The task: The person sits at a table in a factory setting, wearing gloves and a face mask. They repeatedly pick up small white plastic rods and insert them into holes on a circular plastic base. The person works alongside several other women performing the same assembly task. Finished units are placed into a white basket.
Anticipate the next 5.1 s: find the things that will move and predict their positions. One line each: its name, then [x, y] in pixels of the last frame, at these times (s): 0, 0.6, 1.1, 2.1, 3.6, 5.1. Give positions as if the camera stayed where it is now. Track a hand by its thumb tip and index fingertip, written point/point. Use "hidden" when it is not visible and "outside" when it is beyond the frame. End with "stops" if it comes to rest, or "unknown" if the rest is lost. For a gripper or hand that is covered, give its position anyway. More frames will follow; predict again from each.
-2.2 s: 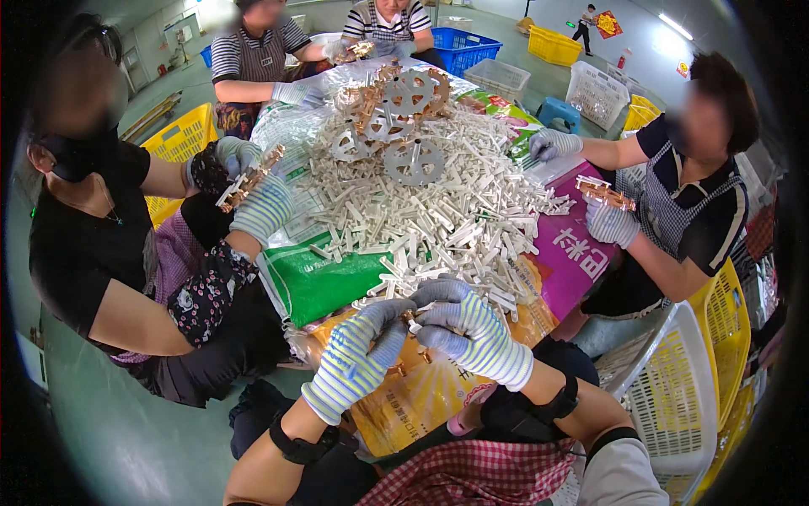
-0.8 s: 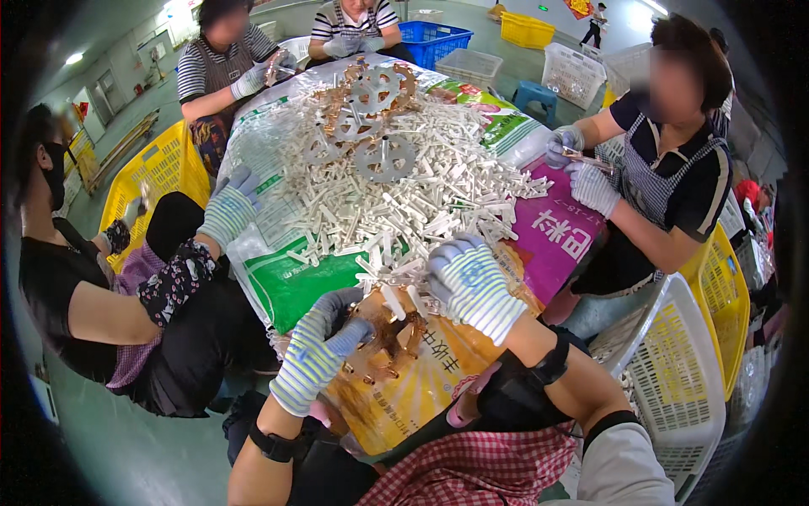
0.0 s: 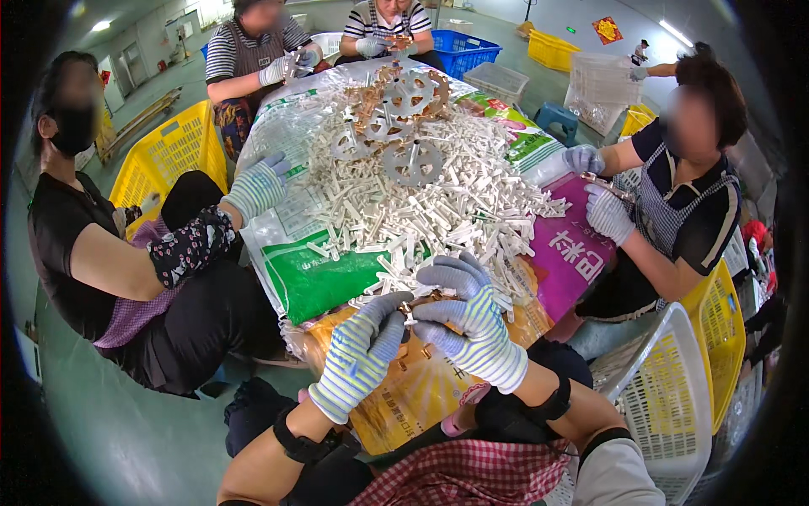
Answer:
left hand: [397, 320]/[406, 302] [417, 330]/[407, 309] [402, 307]/[394, 303] [403, 324]/[405, 288] [406, 329]/[410, 298] [420, 330]/[412, 308]
right hand: [417, 333]/[418, 316] [416, 343]/[414, 327] [478, 280]/[479, 267] [435, 322]/[420, 305] [419, 335]/[421, 316] [432, 328]/[423, 280]

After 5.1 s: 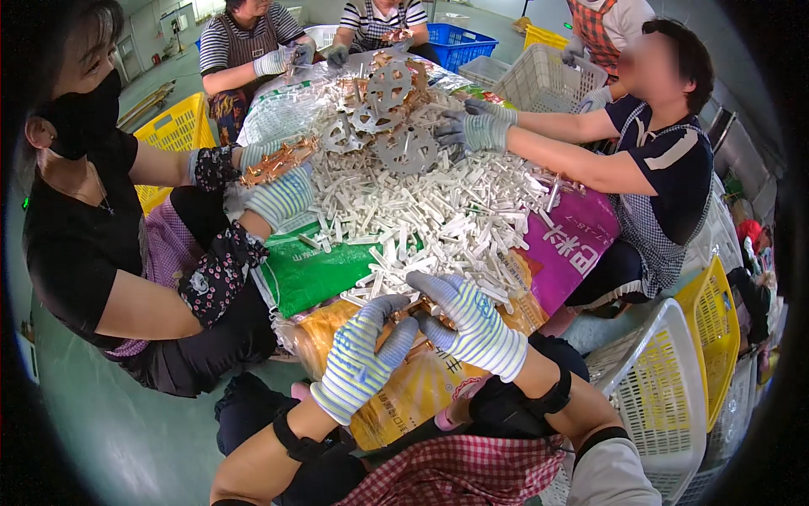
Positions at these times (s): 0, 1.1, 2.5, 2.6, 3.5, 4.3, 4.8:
copper-colored circular base: [402, 324] [381, 318] [380, 295] [380, 298] [410, 332] [406, 326] [397, 327]
small white plastic rod: hidden hidden hidden hidden [420, 288] [401, 307] [394, 317]
left hand: [411, 326]/[403, 304] [362, 295]/[359, 275] [364, 294]/[361, 277] [373, 306]/[359, 273] [382, 321]/[390, 289] [394, 328]/[398, 300] [386, 321]/[388, 296]
right hand: [424, 323]/[415, 276] [441, 294]/[440, 277] [441, 299]/[439, 281] [446, 295]/[443, 278] [438, 298]/[421, 275] [401, 321]/[421, 306] [407, 332]/[409, 317]

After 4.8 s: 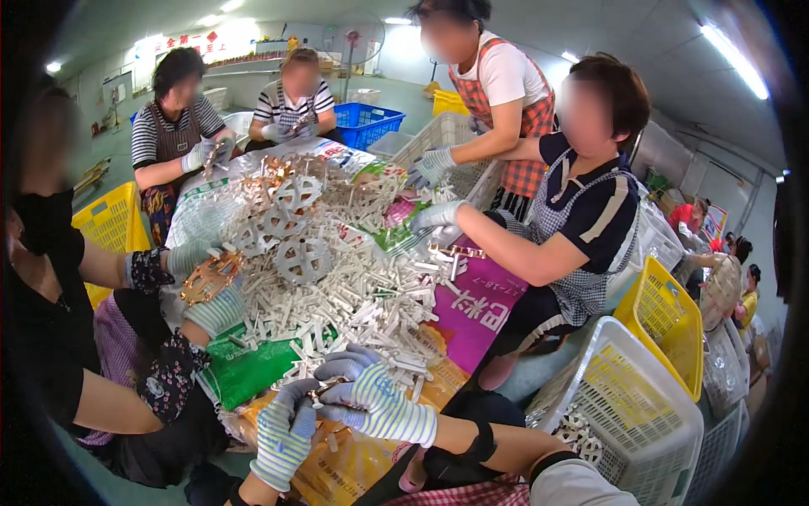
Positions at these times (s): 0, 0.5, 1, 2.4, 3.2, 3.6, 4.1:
small white plastic rod: hidden hidden hidden [377, 364] [318, 408] [321, 403] hidden
left hand: [312, 407]/[310, 386] [318, 402]/[311, 392] [341, 425]/[322, 398] [297, 399]/[295, 376] [308, 397]/[309, 380] [305, 400]/[316, 385] [328, 406]/[317, 392]
right hand: [328, 415]/[329, 401] [327, 419]/[329, 404] [340, 434]/[336, 411] [357, 372]/[358, 361] [326, 415]/[329, 399] stops

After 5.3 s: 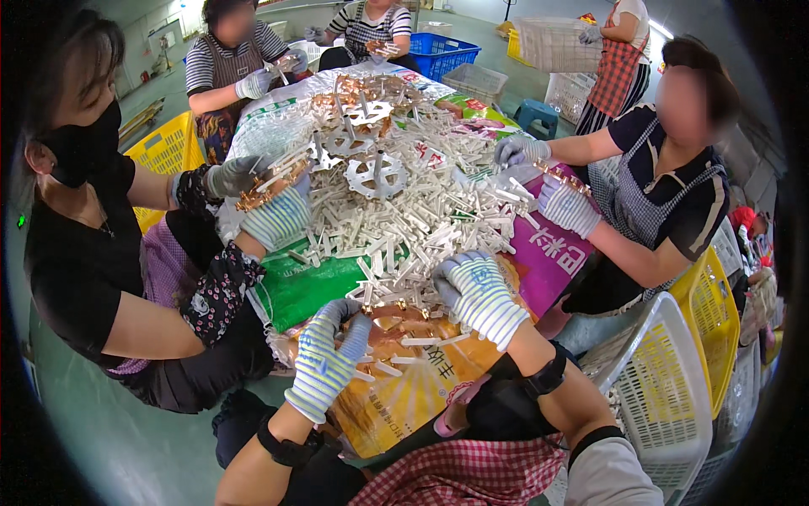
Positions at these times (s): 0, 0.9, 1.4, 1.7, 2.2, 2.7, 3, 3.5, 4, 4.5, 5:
small white plastic rod: hidden hidden hidden hidden hidden hidden hidden [383, 327] [392, 318] [400, 308] [396, 291]
left hand: [362, 319]/[361, 311] [366, 323]/[368, 304] [373, 325]/[380, 308] [378, 329]/[382, 310] [381, 322]/[375, 315] [356, 330]/[361, 310] [357, 327]/[364, 302] [373, 328]/[377, 308] [383, 325]/[376, 313] [370, 338]/[373, 310] [362, 320]/[356, 304]
right hand: [441, 295]/[439, 276] [445, 284]/[438, 272] [394, 334]/[395, 321] [392, 338]/[392, 324] [445, 275]/[446, 268] [446, 291]/[441, 278] [440, 283]/[436, 273] [395, 334]/[396, 320] [391, 342]/[394, 314] [412, 322]/[404, 292] [432, 297]/[415, 276]

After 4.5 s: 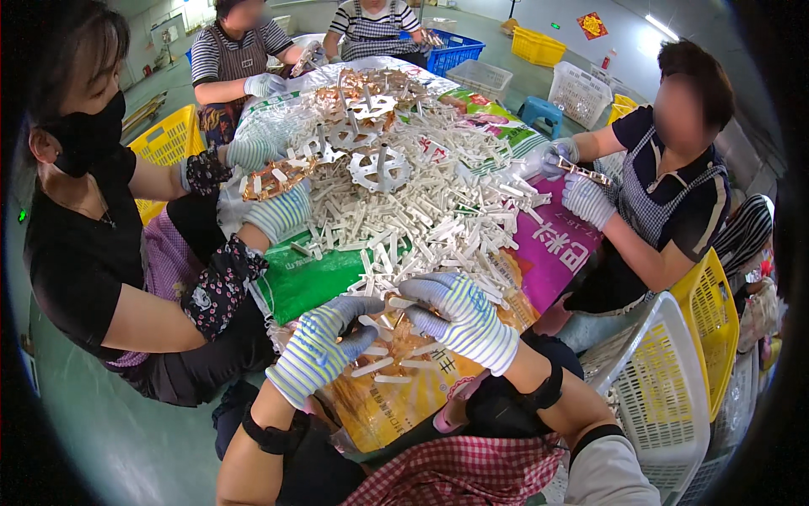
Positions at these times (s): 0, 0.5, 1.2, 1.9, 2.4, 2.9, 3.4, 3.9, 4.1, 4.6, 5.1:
copper-colored circular base: [394, 339] [399, 333] [406, 306] [411, 289] [372, 293] [687, 346] [599, 424] [579, 424] [593, 424] hidden hidden
small white plastic rod: [402, 304] [398, 286] [404, 252] [420, 235] hidden hidden hidden hidden hidden hidden hidden
left hand: [372, 333]/[375, 305] [363, 315]/[357, 299] [362, 319]/[356, 303] [367, 316]/[358, 275] [302, 293]/[325, 280] [334, 310]/[366, 285] [312, 315]/[337, 297] [335, 314]/[348, 310] [327, 317]/[330, 299] [382, 341]/[395, 321] [410, 368]/[425, 338]
right hand: [413, 318]/[406, 287] [434, 292]/[417, 271] [452, 271]/[433, 257] [463, 261]/[444, 249] [424, 323]/[419, 313] [700, 351]/[692, 342] [610, 437]/[614, 430] [589, 438]/[591, 433] [603, 429]/[609, 424] [612, 330]/[600, 314] [387, 164]/[390, 138]

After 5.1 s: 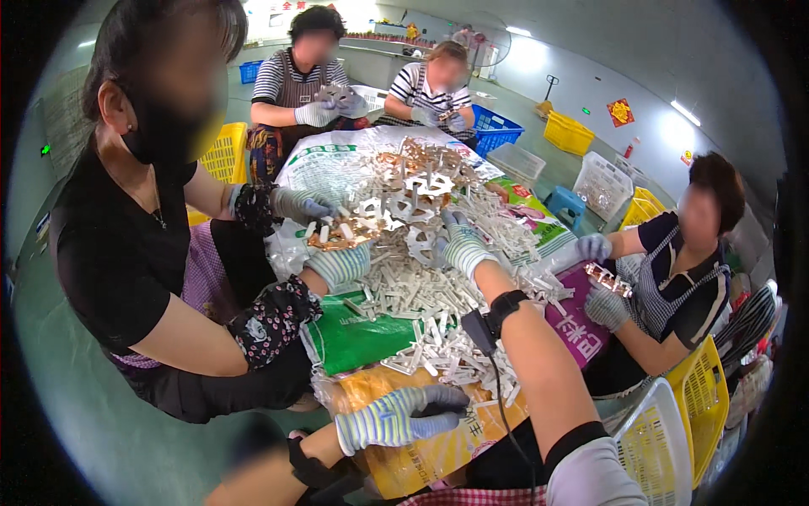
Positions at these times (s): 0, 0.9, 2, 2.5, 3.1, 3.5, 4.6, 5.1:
copper-colored circular base: [430, 240] [446, 407] [427, 416] [437, 420] [450, 413] [449, 411] [444, 420] [454, 411]
small white plastic rod: hidden hidden hidden hidden hidden hidden [490, 371] [457, 410]
left hand: [456, 425]/[465, 401] [434, 394]/[426, 359] [418, 399]/[420, 375] [443, 403]/[440, 385] [461, 424]/[460, 393] [463, 419]/[454, 395] [434, 412]/[434, 385] [453, 417]/[448, 391]
right hand: [440, 241]/[445, 216] [460, 370]/[440, 365] [488, 388]/[484, 373] [474, 413]/[477, 399] [466, 419]/[467, 405] [468, 420]/[469, 404] [486, 381]/[491, 370] [466, 419]/[469, 406]

